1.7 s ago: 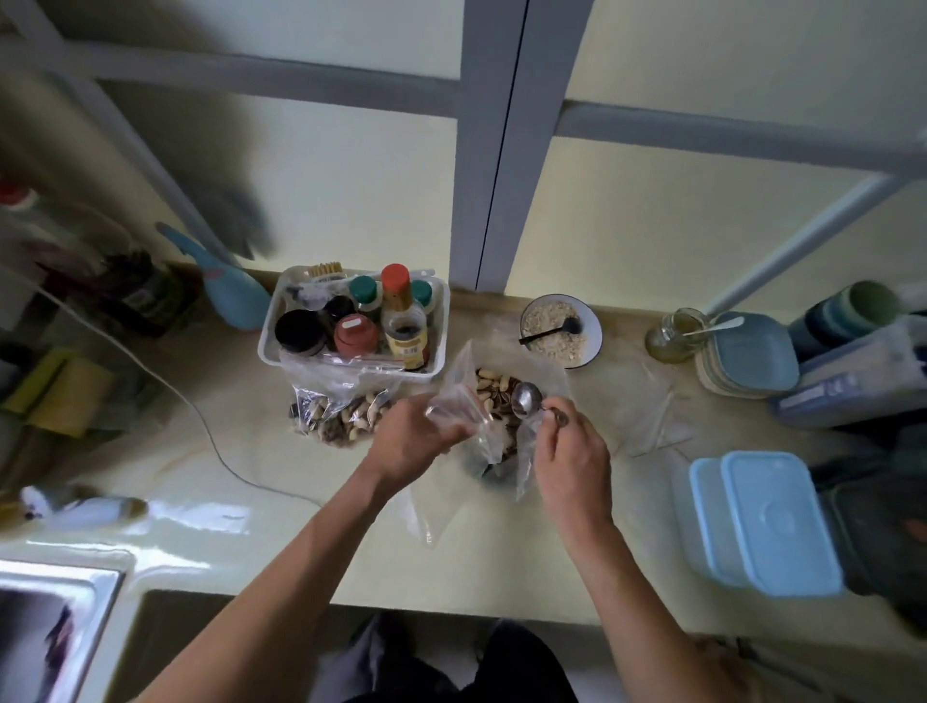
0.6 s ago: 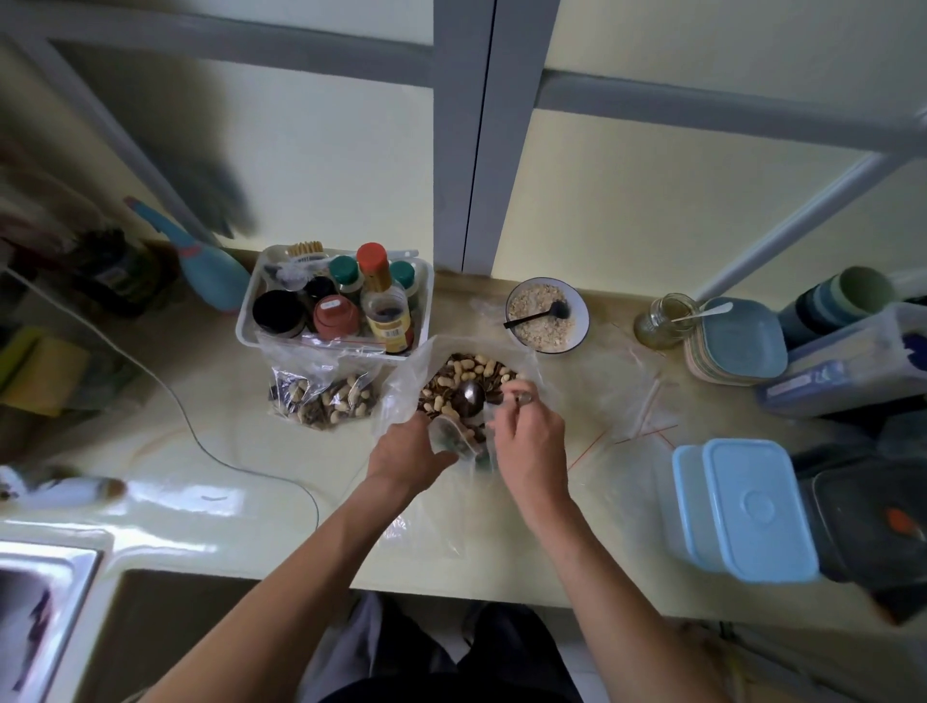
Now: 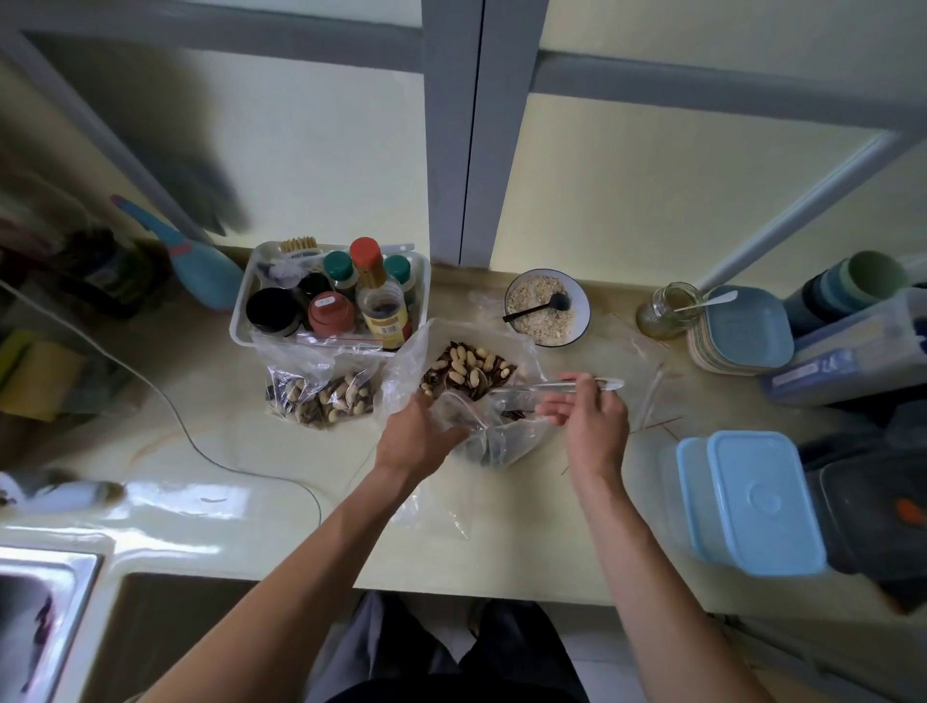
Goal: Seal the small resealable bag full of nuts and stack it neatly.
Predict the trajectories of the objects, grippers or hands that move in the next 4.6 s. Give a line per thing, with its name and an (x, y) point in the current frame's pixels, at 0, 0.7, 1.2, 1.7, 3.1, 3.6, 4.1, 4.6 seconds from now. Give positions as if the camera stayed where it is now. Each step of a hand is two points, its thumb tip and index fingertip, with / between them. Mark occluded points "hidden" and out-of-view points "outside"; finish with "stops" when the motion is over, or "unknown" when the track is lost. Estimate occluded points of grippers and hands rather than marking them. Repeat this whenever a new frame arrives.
long metal spoon: (539, 387) (558, 370) (527, 383) (510, 395) (518, 413) (501, 431) (526, 424) (574, 406)
small resealable bag with red strip: (446, 470) (468, 442) (467, 420) (469, 409) (449, 423) (444, 437) (452, 453) (462, 457)
left hand: (471, 427)/(437, 401) (491, 414)/(466, 371) (471, 392)/(444, 351) (473, 387)/(435, 331) (434, 404)/(426, 377) (427, 421)/(418, 392) (444, 440)/(434, 407) (456, 435)/(434, 396)
right hand: (584, 382)/(558, 382) (610, 343)/(574, 352) (560, 385)/(532, 375) (540, 423)/(516, 400) (533, 400)/(528, 408) (524, 413)/(515, 424) (580, 417)/(552, 419) (654, 400)/(613, 399)

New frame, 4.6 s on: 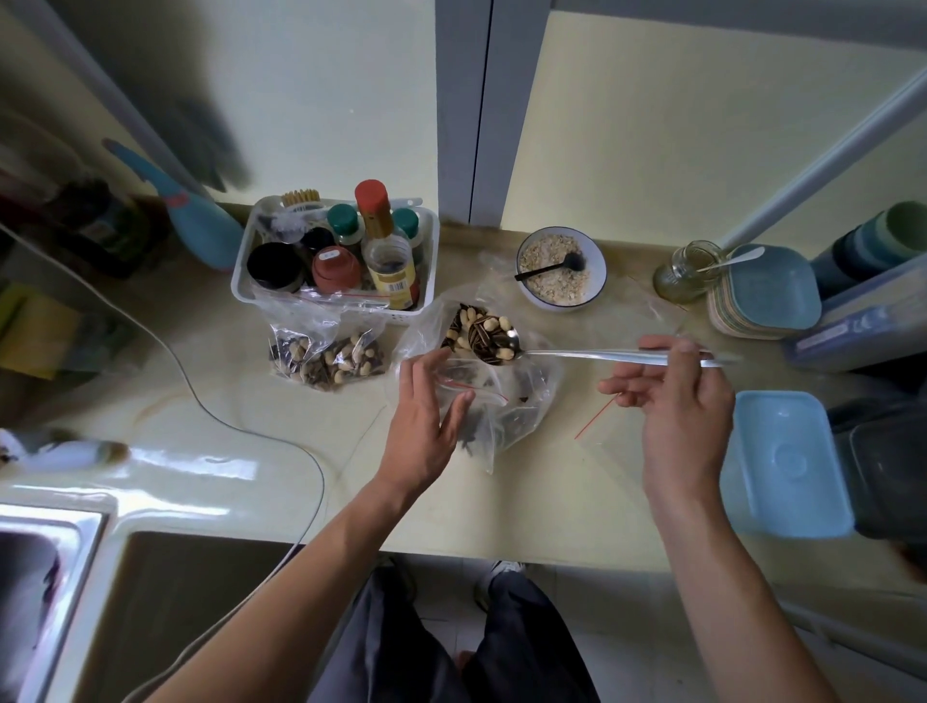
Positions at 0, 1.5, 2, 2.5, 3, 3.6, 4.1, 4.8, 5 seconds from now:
long metal spoon: (594, 355) (521, 380) (505, 326) (485, 342) (552, 341) (555, 342) (516, 364) (537, 355) (578, 345)
small resealable bag with red strip: (474, 413) (454, 409) (454, 407) (456, 408) (478, 395) (481, 402) (478, 400) (473, 399) (470, 401)
left hand: (467, 390)/(444, 351) (441, 406)/(414, 372) (446, 407)/(421, 370) (447, 408)/(420, 373) (481, 385)/(459, 349) (494, 370)/(456, 323) (483, 367)/(459, 323) (475, 377)/(448, 338) (469, 379)/(443, 343)
right hand: (682, 346)/(637, 346) (554, 360)/(541, 368) (518, 311)/(520, 323) (512, 340)/(496, 342) (605, 339)/(575, 338) (602, 328)/(573, 335) (527, 376)/(514, 366) (577, 375)/(558, 365) (620, 349)/(603, 348)

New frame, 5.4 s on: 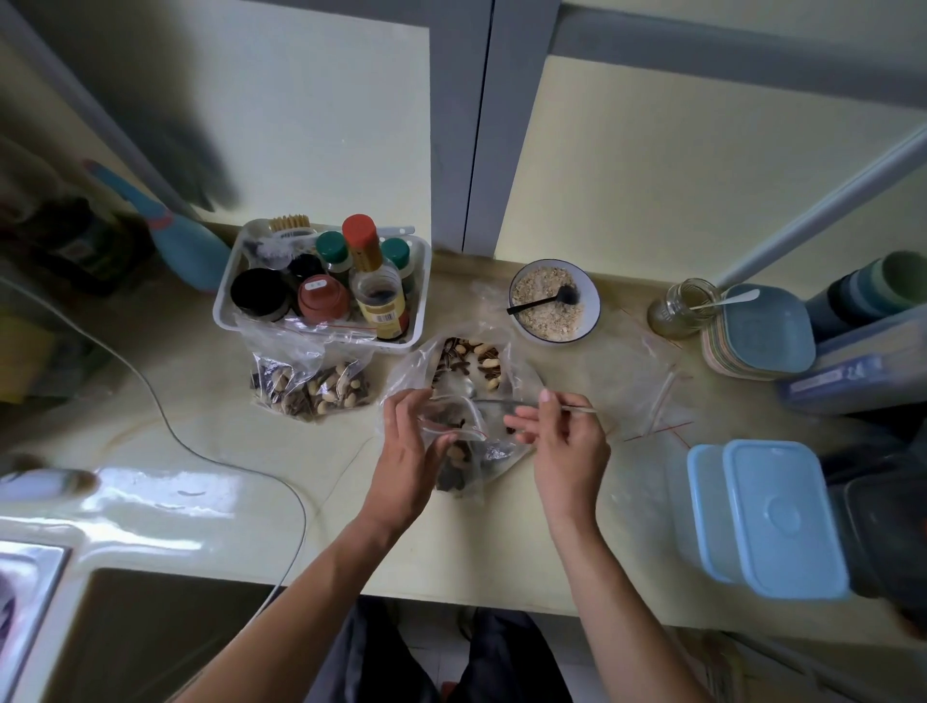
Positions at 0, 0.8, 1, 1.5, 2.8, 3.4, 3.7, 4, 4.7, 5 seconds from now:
long metal spoon: (514, 404) (493, 377) (490, 370) (547, 377) (497, 424) (553, 387) (520, 404) (482, 401) (509, 410) (545, 396)
left hand: (450, 431)/(428, 391) (453, 426)/(433, 386) (453, 425)/(433, 386) (457, 412)/(430, 370) (461, 409)/(432, 368) (467, 416)/(434, 370) (458, 416)/(430, 375) (447, 415)/(431, 381) (447, 422)/(434, 388) (449, 413)/(428, 382)
right hand: (550, 392)/(538, 404) (490, 367)/(489, 369) (521, 371)/(505, 369) (591, 377)/(569, 372) (520, 451)/(501, 434) (594, 389)/(575, 386) (549, 419)/(533, 409) (496, 402)/(490, 401) (534, 408)/(515, 405) (595, 399)/(571, 396)

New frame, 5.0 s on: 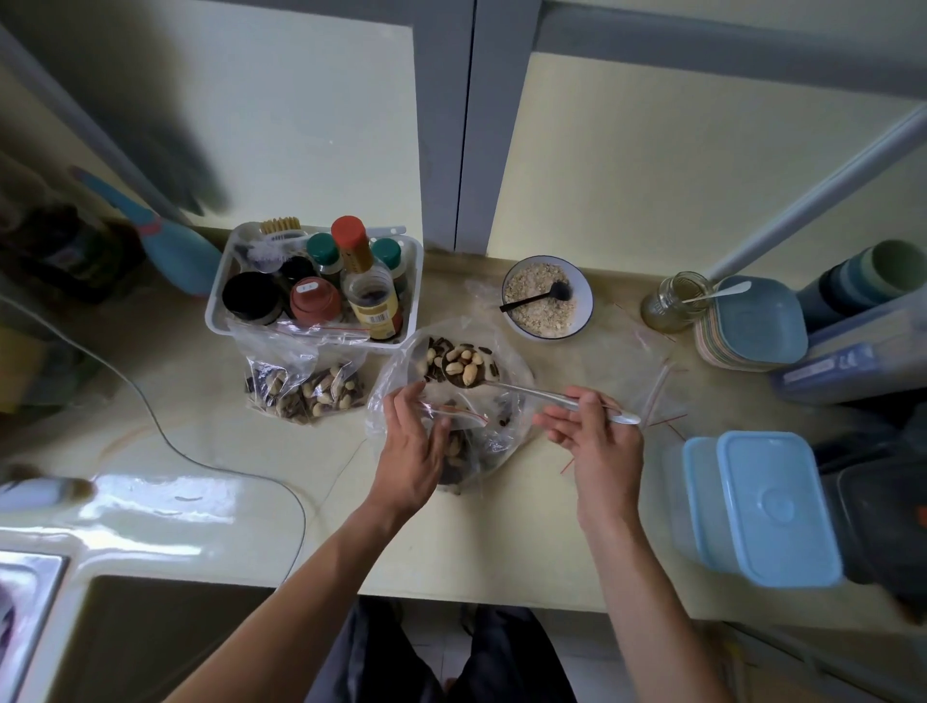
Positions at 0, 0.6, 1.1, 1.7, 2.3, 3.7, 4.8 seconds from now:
long metal spoon: (539, 393) (500, 425) (516, 405) (488, 416) (493, 423) stops
small resealable bag with red strip: (455, 445) (453, 446) (457, 441) (448, 464) (438, 472) (301, 403) (301, 403)
left hand: (443, 412)/(422, 381) (453, 412)/(424, 375) (449, 419)/(425, 382) (452, 480)/(446, 440) (424, 487)/(408, 478) (224, 376)/(225, 347) (485, 439)/(510, 427)
right hand: (588, 395)/(564, 392) (538, 439)/(513, 424) (558, 425)/(532, 406) (529, 432)/(518, 425) (512, 475)/(504, 473) (356, 386)/(340, 384) (643, 378)/(662, 373)

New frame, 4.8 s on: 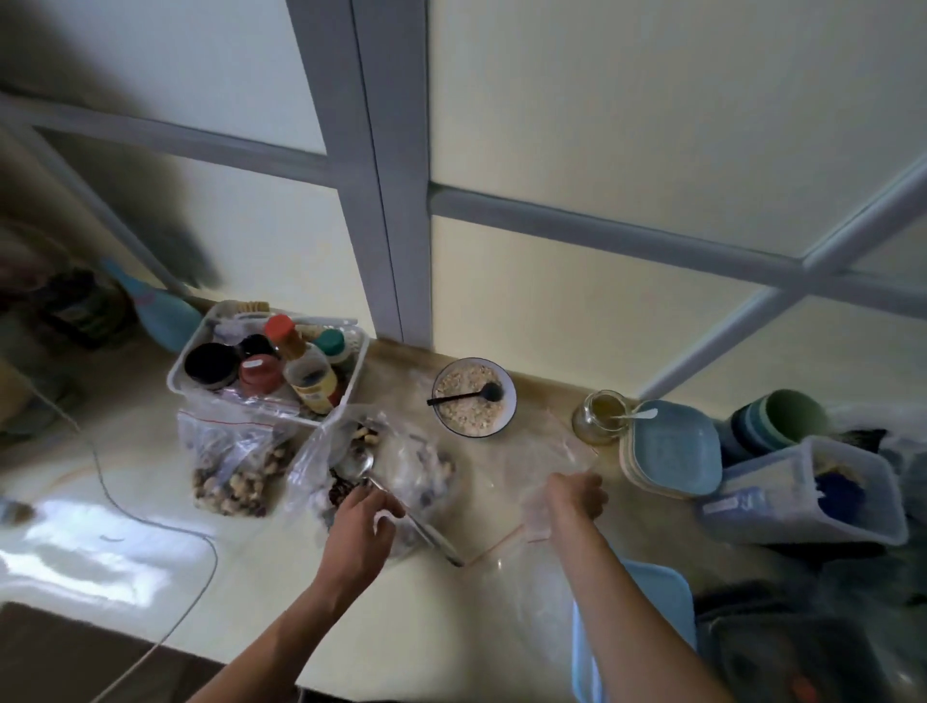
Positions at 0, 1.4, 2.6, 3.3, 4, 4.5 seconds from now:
small empty resealable bag: (547, 500) (341, 577) (246, 517) (271, 586) (323, 546) (298, 546)
left hand: (380, 526)/(402, 518) (311, 558)/(348, 564) (261, 532)/(246, 541) (280, 558)/(269, 544) (321, 565)/(312, 525) (300, 557)/(296, 526)
right hand: (555, 487)/(580, 484) (388, 554)/(374, 584) (248, 547)/(248, 536) (263, 581)/(269, 587) (342, 562)/(339, 571) (308, 572)/(292, 561)

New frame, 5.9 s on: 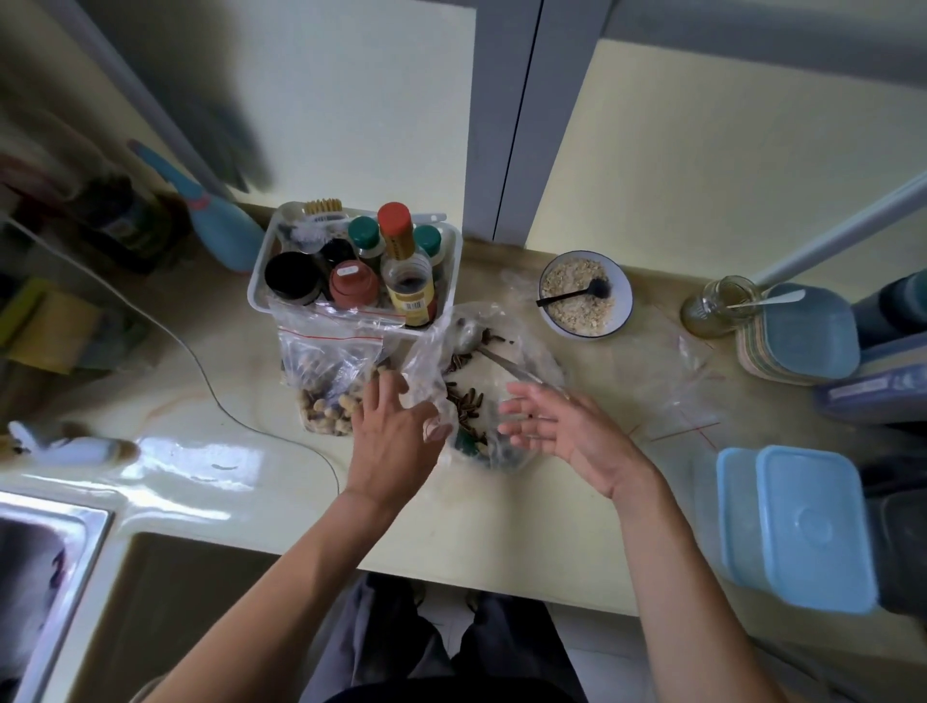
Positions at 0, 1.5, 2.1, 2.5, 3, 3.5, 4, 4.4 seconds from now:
long metal spoon: (510, 368) (608, 341) (535, 361) (535, 369) (537, 373) (521, 378) (500, 392) (504, 387)
large clear plastic bag of nuts: (481, 391) (512, 377) (472, 375) (461, 400) (485, 395) (470, 397) (466, 408) (461, 404)
small empty resealable bag: (429, 413) (417, 409) (483, 491) (407, 486) (469, 342) (442, 451) (457, 450) (456, 447)
left hand: (446, 427)/(433, 424) (423, 328)/(422, 364) (524, 437)/(517, 421) (436, 428)/(410, 433) (498, 339)/(474, 318) (452, 433)/(438, 397) (465, 433)/(438, 405) (456, 433)/(425, 401)
right hand: (529, 388)/(512, 397) (623, 296)/(601, 357) (546, 346)/(541, 349) (538, 362)/(529, 360) (553, 364)/(540, 366) (534, 377)/(526, 375) (505, 384)/(503, 393) (545, 376)/(523, 382)

